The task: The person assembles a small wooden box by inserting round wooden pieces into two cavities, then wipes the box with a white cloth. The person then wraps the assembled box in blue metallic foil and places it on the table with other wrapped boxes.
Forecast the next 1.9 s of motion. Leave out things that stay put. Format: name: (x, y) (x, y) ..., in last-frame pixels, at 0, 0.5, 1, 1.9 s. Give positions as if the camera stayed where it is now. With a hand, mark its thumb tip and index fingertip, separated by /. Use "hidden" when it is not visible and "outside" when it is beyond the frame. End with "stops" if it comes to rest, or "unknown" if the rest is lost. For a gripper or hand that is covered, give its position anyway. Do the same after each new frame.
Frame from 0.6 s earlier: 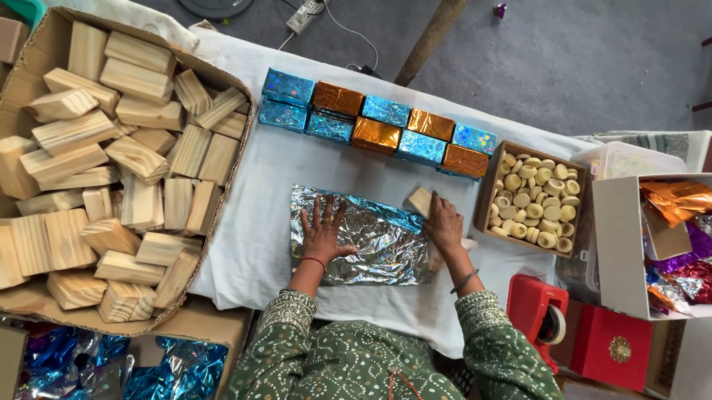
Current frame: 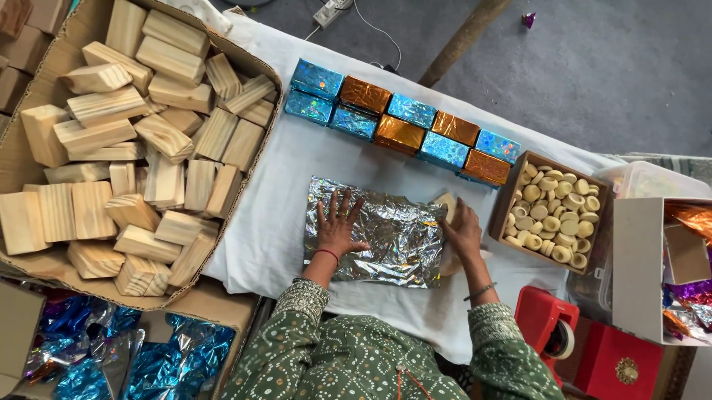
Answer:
small wooden box: (446, 206) (464, 220) (373, 246) (370, 221)
right hand: (441, 219)/(462, 197) (455, 234)/(477, 213) (378, 263)/(382, 232) (377, 235)/(375, 209)

